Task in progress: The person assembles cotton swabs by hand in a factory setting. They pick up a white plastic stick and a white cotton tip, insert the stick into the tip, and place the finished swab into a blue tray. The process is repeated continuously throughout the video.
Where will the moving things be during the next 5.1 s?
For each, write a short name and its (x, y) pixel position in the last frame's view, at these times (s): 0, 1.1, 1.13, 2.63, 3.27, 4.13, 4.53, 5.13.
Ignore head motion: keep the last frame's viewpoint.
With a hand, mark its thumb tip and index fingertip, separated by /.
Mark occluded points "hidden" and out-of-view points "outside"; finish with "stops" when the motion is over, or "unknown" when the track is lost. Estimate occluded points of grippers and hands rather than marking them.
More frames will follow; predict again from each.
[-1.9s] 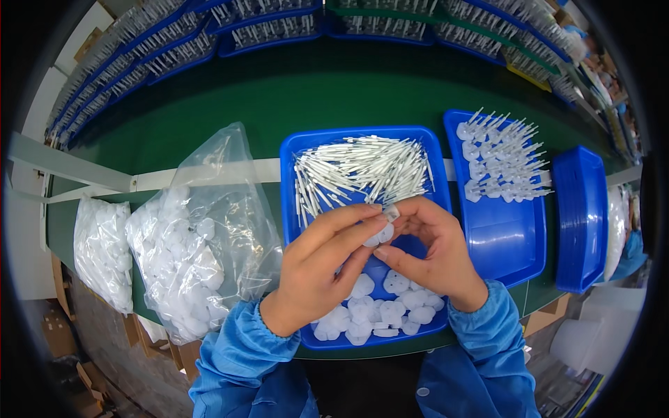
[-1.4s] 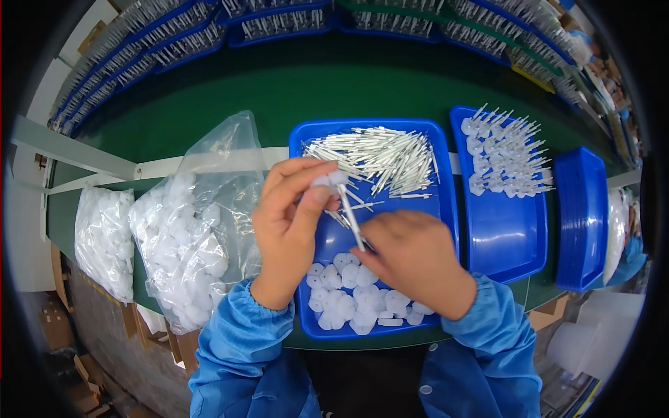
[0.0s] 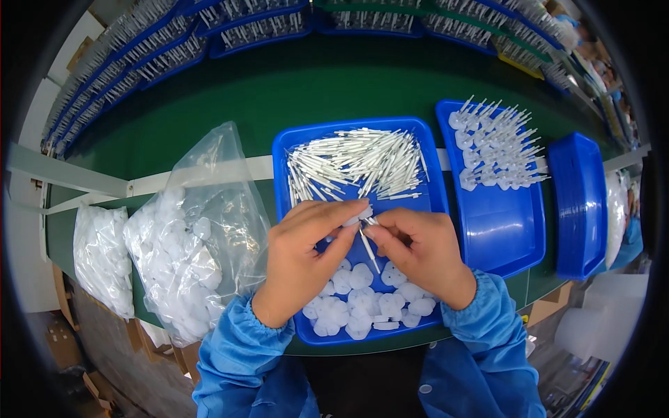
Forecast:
white plastic disc base: (359, 214) (362, 225) (364, 226) (366, 227) (310, 203) (340, 205) (343, 206) (357, 218)
thin white stick: (369, 251) hidden hidden hidden (324, 247) (348, 242) (355, 237) (370, 246)
thin white stick: (372, 222) hidden hidden hidden (340, 236) (361, 240) (362, 238) (375, 246)
left hand: (350, 228)/(362, 202) (365, 241)/(364, 200) (366, 242)/(367, 201) (368, 246)/(369, 199) (322, 214)/(315, 181) (334, 228)/(340, 179) (335, 223)/(345, 191) (344, 233)/(360, 203)
right hand: (368, 235)/(374, 227) (383, 239)/(385, 202) (383, 240)/(384, 204) (392, 237)/(384, 213) (361, 225)/(359, 216) (379, 235)/(378, 217) (371, 237)/(374, 218) (367, 233)/(373, 226)

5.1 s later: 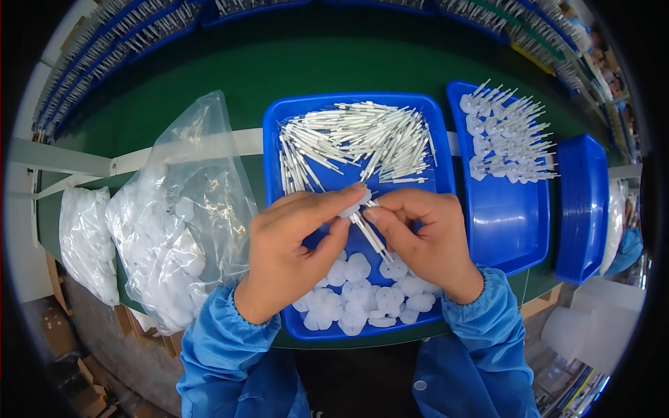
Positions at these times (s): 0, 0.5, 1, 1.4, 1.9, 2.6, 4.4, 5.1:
white plastic disc base: (355, 204) (357, 206) (353, 208) (362, 225) (369, 227) (382, 221) (536, 191) (534, 188)
left hand: (340, 219)/(360, 187) (339, 226)/(358, 192) (355, 229)/(351, 183) (357, 230)/(374, 205) (357, 236)/(378, 201) (349, 245)/(378, 186) (442, 226)/(468, 192) (459, 225)/(484, 195)
right hand: (366, 220)/(373, 212) (370, 215)/(375, 208) (384, 222)/(391, 189) (377, 228)/(382, 196) (378, 233)/(387, 201) (403, 234)/(401, 221) (527, 212)/(533, 208) (509, 310)/(537, 250)

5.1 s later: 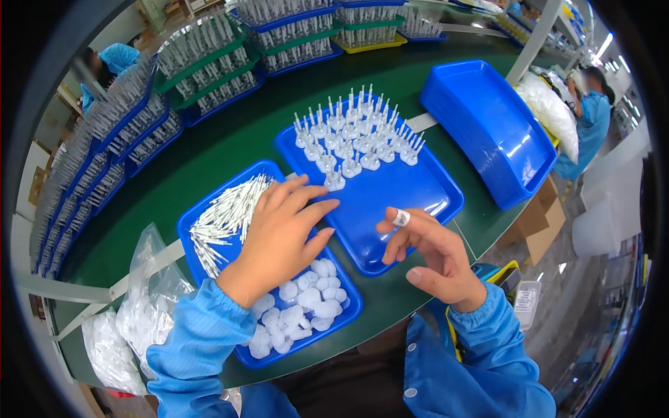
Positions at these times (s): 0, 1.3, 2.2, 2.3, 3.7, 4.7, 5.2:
white plastic disc base: hidden hidden hidden hidden (229, 268) (236, 287) (253, 291)
thin white stick: hidden (228, 297) (232, 266) (241, 259) (206, 262) (229, 285) (244, 283)
left hand: (328, 235)/(334, 201) (301, 366)/(291, 358) (245, 308)/(244, 290) (254, 306)/(255, 289) (226, 276)/(226, 257) (238, 298)/(228, 271) (256, 303)/(246, 274)
right hand: (406, 279)/(388, 213) (323, 384)/(285, 361) (273, 261)/(265, 259) (281, 259)/(271, 254) (245, 280)/(238, 264) (264, 298)/(263, 290) (269, 299)/(275, 289)

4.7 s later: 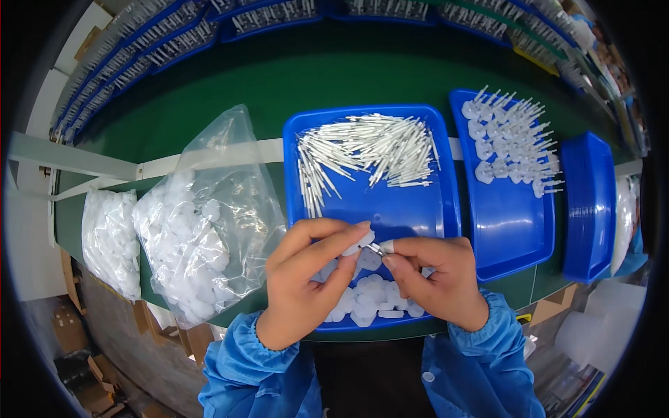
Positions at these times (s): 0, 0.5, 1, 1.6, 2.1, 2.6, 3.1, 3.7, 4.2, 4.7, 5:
white plastic disc base: (359, 242) (371, 252) (362, 258) (385, 254) (396, 256) (357, 234) (366, 227) stops
thin white stick: (377, 250) (392, 252) (378, 254) hidden hidden (366, 258) (374, 251) (376, 246) (378, 248) (381, 248) hidden
thin white stick: hidden hidden hidden hidden hidden hidden (399, 240) (401, 241) (387, 235) (381, 231) (375, 225)
left hand: (347, 254)/(363, 223) (362, 264)/(378, 233) (355, 269)/(366, 238) (381, 273)/(383, 234) (383, 270)/(400, 238) (356, 248)/(354, 222) (359, 241)/(368, 208) (353, 239)/(361, 209) (358, 242)/(369, 211) (354, 246)/(369, 217) (350, 243)/(363, 216)
right hand: (381, 266)/(384, 256) (382, 267)/(392, 258) (376, 263)/(383, 256) (398, 271)/(403, 228) (404, 263)/(406, 231) (416, 200)/(411, 187) (389, 246)/(400, 231) (392, 249)/(397, 231) (383, 244)/(388, 233) (380, 240)/(390, 232) (376, 234)/(387, 228)

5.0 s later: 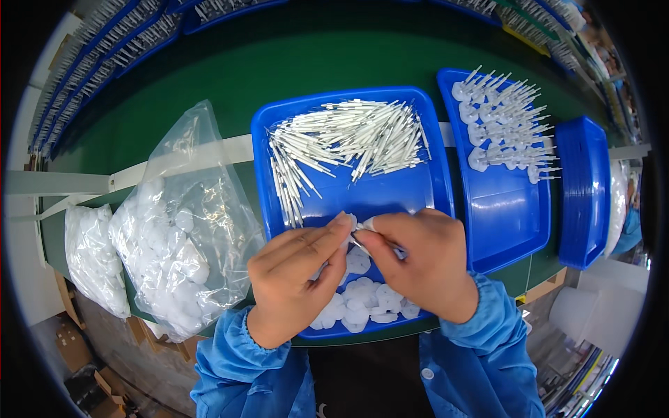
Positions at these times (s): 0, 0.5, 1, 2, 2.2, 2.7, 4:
white plastic disc base: (348, 228) (352, 240) (366, 246) (323, 242) (327, 213) (348, 234) (350, 233)
thin white stick: hidden hidden hidden (327, 266) (326, 249) (341, 269) (365, 264)
thin white stick: (361, 227) hidden hidden hidden (345, 245) (360, 268) (370, 263)
thin white stick: hidden hidden hidden hidden (419, 166) (379, 243) (389, 242)
left hand: (334, 246)/(347, 218) (354, 257)/(348, 216) (363, 262)/(372, 233) (317, 245)/(322, 211) (320, 246)/(329, 191) (341, 255)/(356, 203) (335, 250)/(352, 220)
right hand: (363, 236)/(375, 229) (367, 245)/(375, 232) (376, 258)/(381, 225) (396, 165)/(389, 160) (416, 176)/(428, 173) (402, 259)/(407, 241) (366, 244)/(370, 233)

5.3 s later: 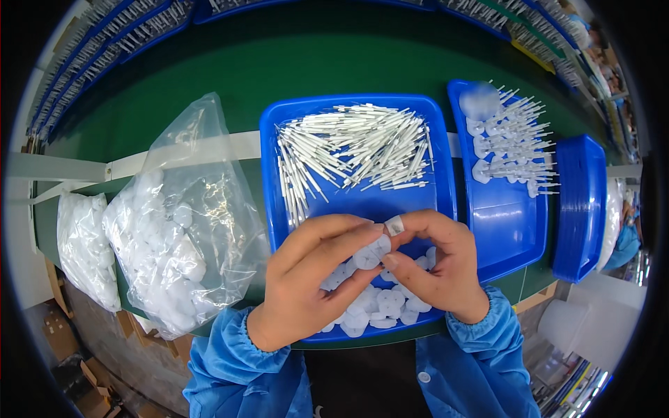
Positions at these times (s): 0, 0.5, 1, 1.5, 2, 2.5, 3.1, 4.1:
white plastic disc base: (371, 252) (376, 258) (380, 255) (382, 226) (388, 238) (389, 235) (529, 206) (523, 207)
left hand: (368, 269)/(376, 229) (357, 271)/(382, 232) (358, 268)/(383, 234) (350, 260)/(376, 200) (368, 235)/(382, 221) (361, 239)/(371, 222) (456, 224)/(474, 189) (462, 207)/(465, 190)
right hand: (383, 261)/(387, 227) (391, 260)/(388, 238) (383, 261)/(388, 241) (409, 235)/(399, 221) (400, 241)/(402, 228) (413, 240)/(415, 230) (527, 219)/(532, 226) (514, 213)/(523, 199)

